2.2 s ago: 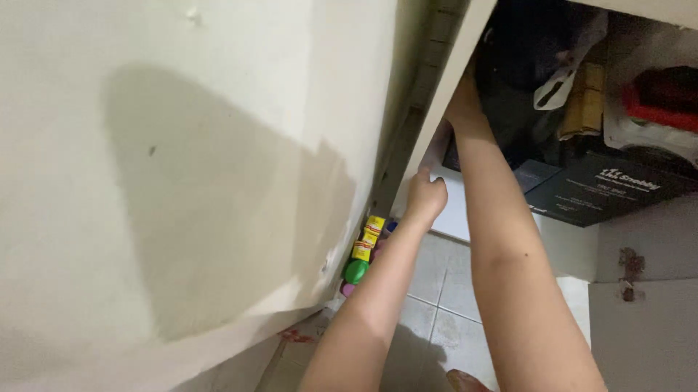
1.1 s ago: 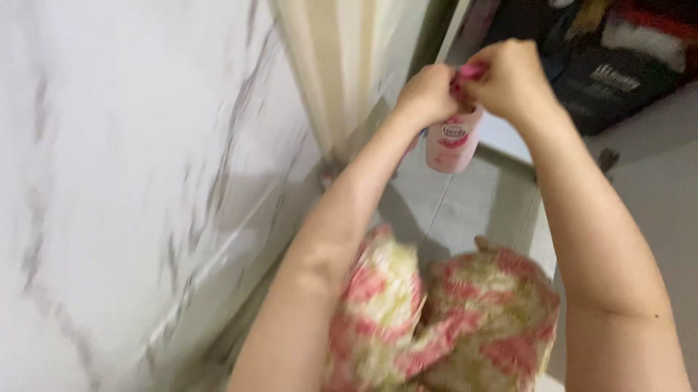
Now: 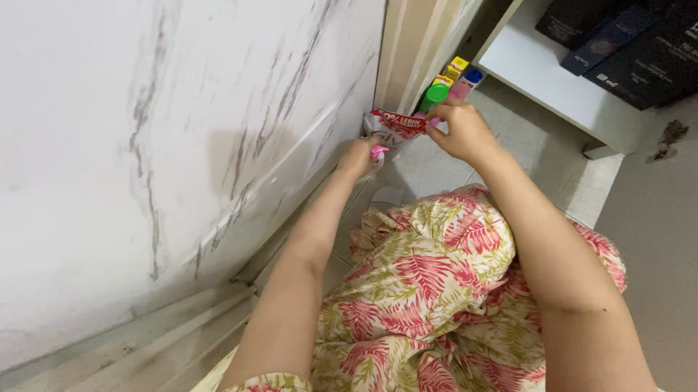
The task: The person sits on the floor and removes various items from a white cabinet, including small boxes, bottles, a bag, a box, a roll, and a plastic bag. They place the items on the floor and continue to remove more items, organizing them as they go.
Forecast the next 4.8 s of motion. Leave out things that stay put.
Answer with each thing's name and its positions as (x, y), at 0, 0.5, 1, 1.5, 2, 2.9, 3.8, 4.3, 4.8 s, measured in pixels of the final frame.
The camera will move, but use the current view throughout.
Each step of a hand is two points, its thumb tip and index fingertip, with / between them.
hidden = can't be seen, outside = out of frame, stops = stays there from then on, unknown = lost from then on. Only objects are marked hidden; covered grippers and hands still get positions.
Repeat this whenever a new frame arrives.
pink pump bottle: hidden hidden hidden outside outside (534, 80) (386, 157) (345, 179) (354, 170)
left hand: (373, 160)/(378, 144) (371, 150)/(367, 138) (516, 51)/(523, 43) outside outside (546, 68)/(540, 46) (400, 134)/(404, 116) (343, 169)/(354, 148) (349, 173)/(354, 155)
right hand: (429, 130)/(429, 119) (434, 131)/(432, 123) (581, 52)/(586, 32) outside outside (585, 31)/(585, 29) (471, 114)/(471, 91) (454, 139)/(453, 126) (443, 144)/(442, 130)

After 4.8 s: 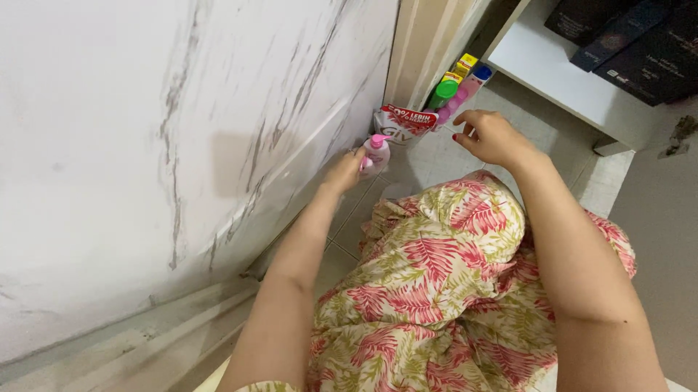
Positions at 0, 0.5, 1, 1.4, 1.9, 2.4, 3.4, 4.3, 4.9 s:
clear bottle with black pump: hidden hidden hidden hidden hidden hidden hidden outside (501, 99)
left hand: (360, 170)/(365, 152) (368, 165)/(368, 144) (425, 121)/(429, 114) outside outside outside outside outside (539, 97)/(522, 55)
right hand: (458, 138)/(456, 124) (456, 139)/(449, 126) (511, 93)/(507, 76) outside outside outside outside outside (498, 61)/(478, 69)

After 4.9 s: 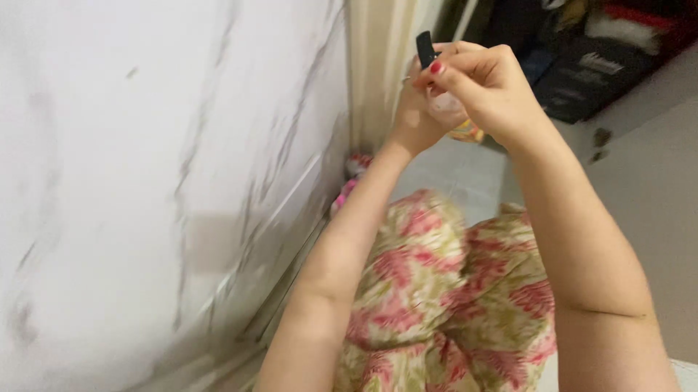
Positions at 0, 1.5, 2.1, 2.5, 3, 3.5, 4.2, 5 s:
clear bottle with black pump: (447, 103) (306, 210) (330, 200) stops
black box stuffed with bags: (521, 27) (521, 27) (521, 27) (521, 27) (518, 15) (522, 26) (527, 149) (542, 326)
left hand: (478, 99)/(458, 67) (318, 211)/(287, 194) (446, 107)/(442, 91) (494, 70)/(489, 37) (491, 77)/(485, 56) (493, 82)/(487, 70) (506, 93)/(478, 92) (544, 280)/(536, 264)
right hand: (438, 68)/(424, 78) (373, 165)/(367, 156) (450, 97)/(446, 91) (508, 71)/(521, 52) (524, 23)/outside (520, 28)/(525, 31) (535, 210)/(542, 208) (519, 375)/(525, 372)

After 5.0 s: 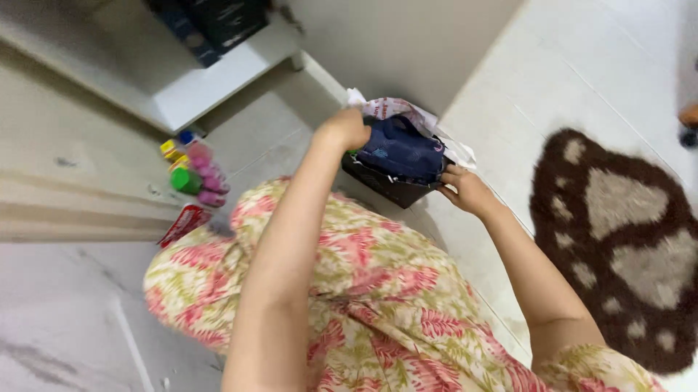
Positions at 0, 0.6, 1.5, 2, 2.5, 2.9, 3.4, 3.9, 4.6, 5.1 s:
black box stuffed with bags: (399, 155) (503, 182) (517, 183) (516, 173) stops
slim navy box holding a blue-grey roll: (185, 30) (185, 30) (185, 30) (185, 30) (185, 30) (171, 11) (175, 45) (186, 57) (236, 87) (358, 145)
rolled bamboo mat: outside outside outside outside outside outside outside (173, 12) (175, 33) (175, 33)
left hand: (366, 130)/(354, 127) (448, 171)/(446, 163) (481, 174)/(468, 153) (344, 92)/(333, 93) (179, 81)/(161, 75) (171, 97)/(156, 94) (174, 102)/(162, 99) (183, 105)/(174, 104) (191, 109)/(181, 106) (306, 106)/(300, 103)
right hand: (439, 187)/(439, 181) (548, 212)/(549, 205) (560, 217)/(566, 223) (378, 140)/(384, 139) (212, 71)/(200, 49) (187, 48)/(160, 11) (189, 60)/(201, 57) (198, 63)/(203, 57) (256, 76)/(264, 75) (397, 159)/(399, 155)

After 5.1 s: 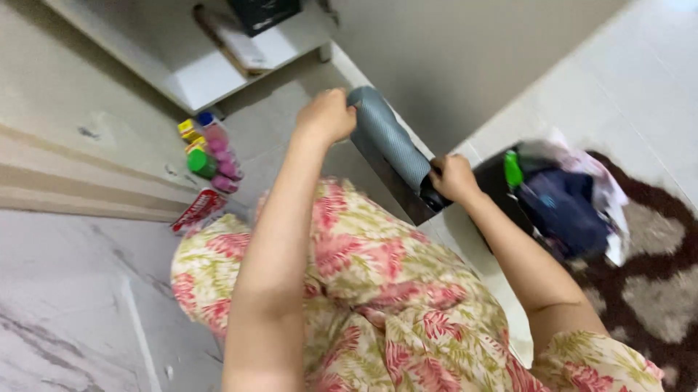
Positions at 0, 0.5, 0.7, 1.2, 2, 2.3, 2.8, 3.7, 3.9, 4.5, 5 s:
black box stuffed with bags: (551, 205) (551, 205) (551, 205) (542, 207) (521, 114) (519, 106) stops
slim navy box holding a blue-grey roll: (393, 152) (472, 223) (477, 223) (476, 229) (467, 228) (473, 227) (493, 216) (466, 151) stops
white blister pack card: (238, 44) (238, 44) (238, 44) (238, 44) (238, 44) (238, 44) (238, 44) (238, 44) (238, 44) (238, 44) (216, 50)
left hand: (351, 108)/(343, 103) (441, 180)/(435, 173) (460, 191)/(450, 182) (472, 199)/(452, 168) (468, 204)/(449, 177) (466, 202)/(443, 173) (473, 200)/(444, 169) (443, 187)/(425, 153) (381, 137)/(365, 106) (261, 117)/(244, 100) (224, 99)/(205, 79)
right hand: (430, 172)/(432, 168) (503, 248)/(499, 243) (513, 250)/(509, 244) (544, 250)/(556, 248) (521, 131)/(519, 126) (508, 148)/(507, 144) (514, 223)/(507, 223) (501, 156)/(499, 156) (414, 158)/(412, 157) (272, 106)/(258, 86) (272, 31)/(257, 24)

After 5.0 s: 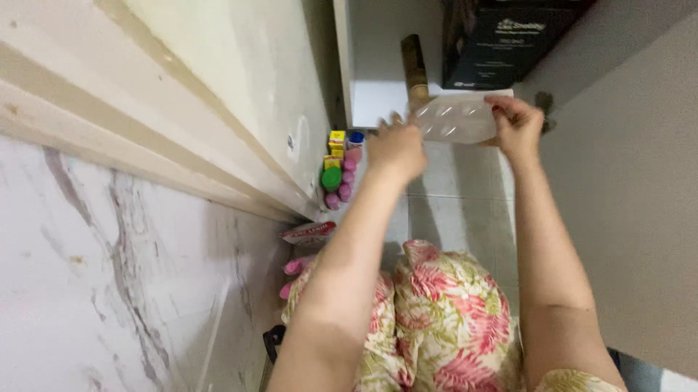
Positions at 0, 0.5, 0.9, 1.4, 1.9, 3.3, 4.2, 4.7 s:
white blister pack card: (458, 118) (423, 171) (365, 158) (388, 161) (543, 184) outside outside outside
rolled bamboo mat: (416, 74) (416, 74) (416, 74) (414, 86) (527, 269) outside outside outside
left hand: (416, 153)/(410, 121) (396, 160)/(394, 154) (351, 150)/(349, 142) (379, 158)/(377, 154) (479, 186)/(479, 178) (565, 360)/(573, 359) (584, 384)/(588, 377) (544, 296)/(547, 267)
right hand: (497, 111)/(489, 97) (459, 125)/(461, 90) (429, 136)/(433, 126) (419, 139)/(420, 133) (539, 288)/(534, 280) outside outside (589, 372)/(603, 371)

